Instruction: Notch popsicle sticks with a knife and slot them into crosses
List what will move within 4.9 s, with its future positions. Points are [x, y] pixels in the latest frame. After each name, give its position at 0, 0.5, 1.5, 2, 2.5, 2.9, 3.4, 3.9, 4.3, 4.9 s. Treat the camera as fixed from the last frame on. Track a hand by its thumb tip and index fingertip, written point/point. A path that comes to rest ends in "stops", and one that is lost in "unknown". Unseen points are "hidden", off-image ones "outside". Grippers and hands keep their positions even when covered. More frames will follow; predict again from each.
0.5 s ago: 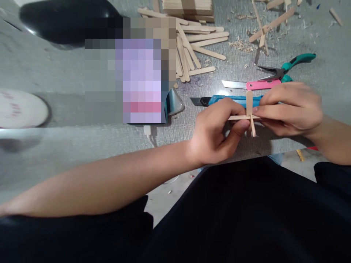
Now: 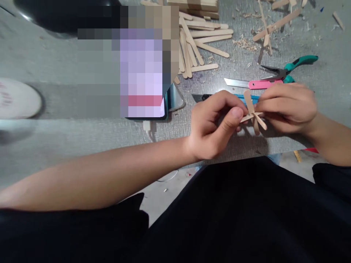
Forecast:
two-stick wooden cross: [253, 115] [257, 124] [250, 117] [249, 117] [252, 116] [259, 113] [259, 118] [257, 108] [252, 110] [251, 111]
notched popsicle stick: [248, 117] [253, 127] [250, 112] [250, 112] [252, 110] [261, 106] [263, 111] [256, 104] [252, 106] [252, 106]
left hand: [247, 113]/[245, 121] [261, 130]/[255, 120] [253, 119]/[248, 114] [245, 117]/[251, 113] [247, 110]/[248, 114] [251, 138]/[266, 110] [250, 141]/[266, 116] [253, 147]/[258, 105] [252, 149]/[254, 103] [251, 150]/[256, 103]
right hand: [257, 116]/[249, 113] [259, 123]/[252, 122] [246, 128]/[250, 121] [246, 126]/[243, 122] [254, 110]/[262, 114] [262, 106]/[262, 111] [258, 114]/[260, 117] [270, 96]/[267, 100] [251, 113]/[268, 125] [252, 112]/[272, 124]

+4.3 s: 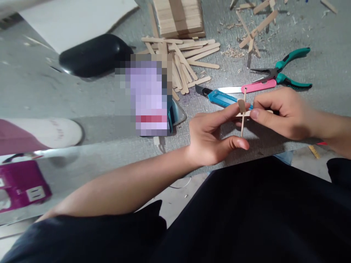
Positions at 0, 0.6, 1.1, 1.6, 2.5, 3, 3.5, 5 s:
two-stick wooden cross: [244, 114] [243, 115] [246, 110] [246, 115] [243, 125] [248, 119] [257, 75] [231, 134]
notched popsicle stick: [242, 110] [242, 110] [241, 112] [242, 121] [242, 132] [239, 128] [235, 112] [226, 97]
left hand: [247, 151]/[245, 107] [248, 152]/[245, 106] [249, 127]/[242, 118] [254, 129]/[250, 119] [249, 128]/[241, 133] [246, 121]/[243, 125] [247, 117]/[237, 125] [226, 104]/[235, 95]
right hand: [243, 117]/[264, 125] [243, 116]/[267, 124] [250, 116]/[255, 117] [254, 110]/[272, 121] [244, 120]/[253, 141] [250, 115]/[262, 134] [259, 65]/[267, 92] [261, 95]/[258, 96]

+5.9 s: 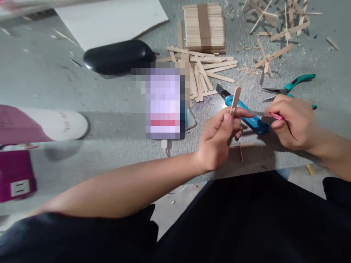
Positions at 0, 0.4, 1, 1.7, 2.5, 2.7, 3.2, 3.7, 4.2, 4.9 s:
notched popsicle stick: [233, 112] [241, 122] [250, 129] [253, 132] [254, 134] [254, 135] [254, 136] [254, 136] [254, 134] [255, 133]
pink-handled knife: [272, 115] [266, 123] [266, 134] [266, 134] [265, 138] stops
left hand: [233, 111]/[249, 118] [244, 128]/[244, 137] [251, 140]/[252, 141] [256, 142]/[250, 146] [262, 146]/[249, 150] [255, 144]/[248, 151] [258, 145]/[249, 152] [260, 144]/[250, 151] [257, 142]/[248, 151] [260, 144]/[250, 151]
right hand: [269, 125]/[266, 123] [264, 136]/[264, 128] [264, 144]/[265, 135] [260, 142]/[262, 133] [261, 145]/[264, 137] [262, 147]/[263, 137] [265, 146]/[265, 138] [267, 145]/[265, 137] [267, 142]/[264, 135] [264, 145]/[262, 136]

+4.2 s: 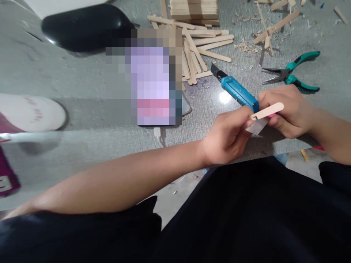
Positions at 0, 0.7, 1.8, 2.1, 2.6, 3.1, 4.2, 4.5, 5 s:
two-stick wooden cross: [240, 129] [240, 129] [240, 129] [240, 129] [241, 131] [294, 101] [274, 126] [270, 125] [264, 119]
notched popsicle stick: [255, 117] [256, 116] [245, 105] [217, 90] [229, 104] [240, 116] [251, 118] [252, 118] [250, 114]
pink-handled knife: [268, 118] [269, 119] [274, 105] [276, 74] [268, 92] stops
blue utility knife: [237, 89] [237, 89] [237, 89] [237, 89] [240, 92] [239, 102] stops
left hand: [258, 124]/[248, 136] [261, 126]/[250, 135] [251, 109]/[245, 126] [223, 95]/[233, 115] unknown
right hand: [269, 124]/[265, 119] [266, 127]/[262, 120] [273, 112]/[265, 111] [265, 81]/[269, 80] [242, 131]/[249, 126] [274, 109]/[278, 120] [261, 130]/[268, 138] [258, 129]/[261, 139] [253, 124]/[248, 129]

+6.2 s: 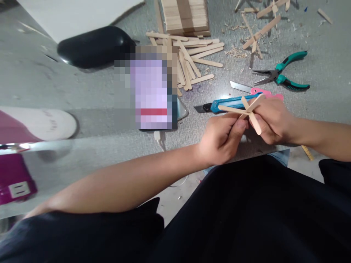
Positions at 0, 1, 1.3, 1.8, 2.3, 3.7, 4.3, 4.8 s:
two-stick wooden cross: [250, 112] [249, 112] [249, 111] [250, 121] [250, 123] [252, 117] [251, 119] [249, 119]
notched popsicle stick: [243, 113] [243, 113] [243, 112] [245, 122] [244, 123] [247, 119] [246, 121] [244, 121]
left hand: [247, 123]/[243, 137] [248, 125]/[244, 139] [249, 127]/[248, 133] [241, 128]/[248, 122] [246, 127]/[245, 130] [252, 122]/[249, 125] [244, 124]/[246, 126] [245, 122]/[241, 127]
right hand: [250, 119]/[246, 124] [246, 118]/[250, 125] [248, 119]/[245, 121] [252, 127]/[243, 127] [249, 128]/[246, 130] [252, 123]/[252, 124] [248, 126]/[251, 126] [244, 124]/[249, 126]

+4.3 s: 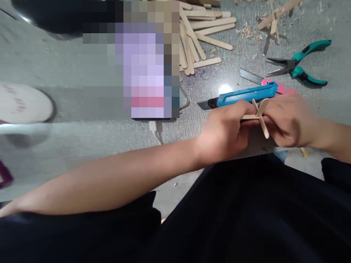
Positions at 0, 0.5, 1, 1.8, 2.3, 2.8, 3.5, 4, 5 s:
two-stick wooden cross: [260, 115] [258, 115] [260, 118] [263, 119] [258, 124] [258, 125] [262, 114] [264, 122] [259, 134]
notched popsicle stick: [255, 117] [253, 116] [254, 117] [257, 119] [255, 119] [256, 121] [258, 116] [261, 121] [256, 132]
left hand: [252, 120]/[255, 123] [253, 118]/[248, 123] [258, 121]/[249, 125] [267, 119]/[254, 124] [261, 121]/[252, 134] [257, 120]/[250, 136] [263, 118]/[256, 122] [262, 123]/[247, 128] [252, 133]/[249, 144]

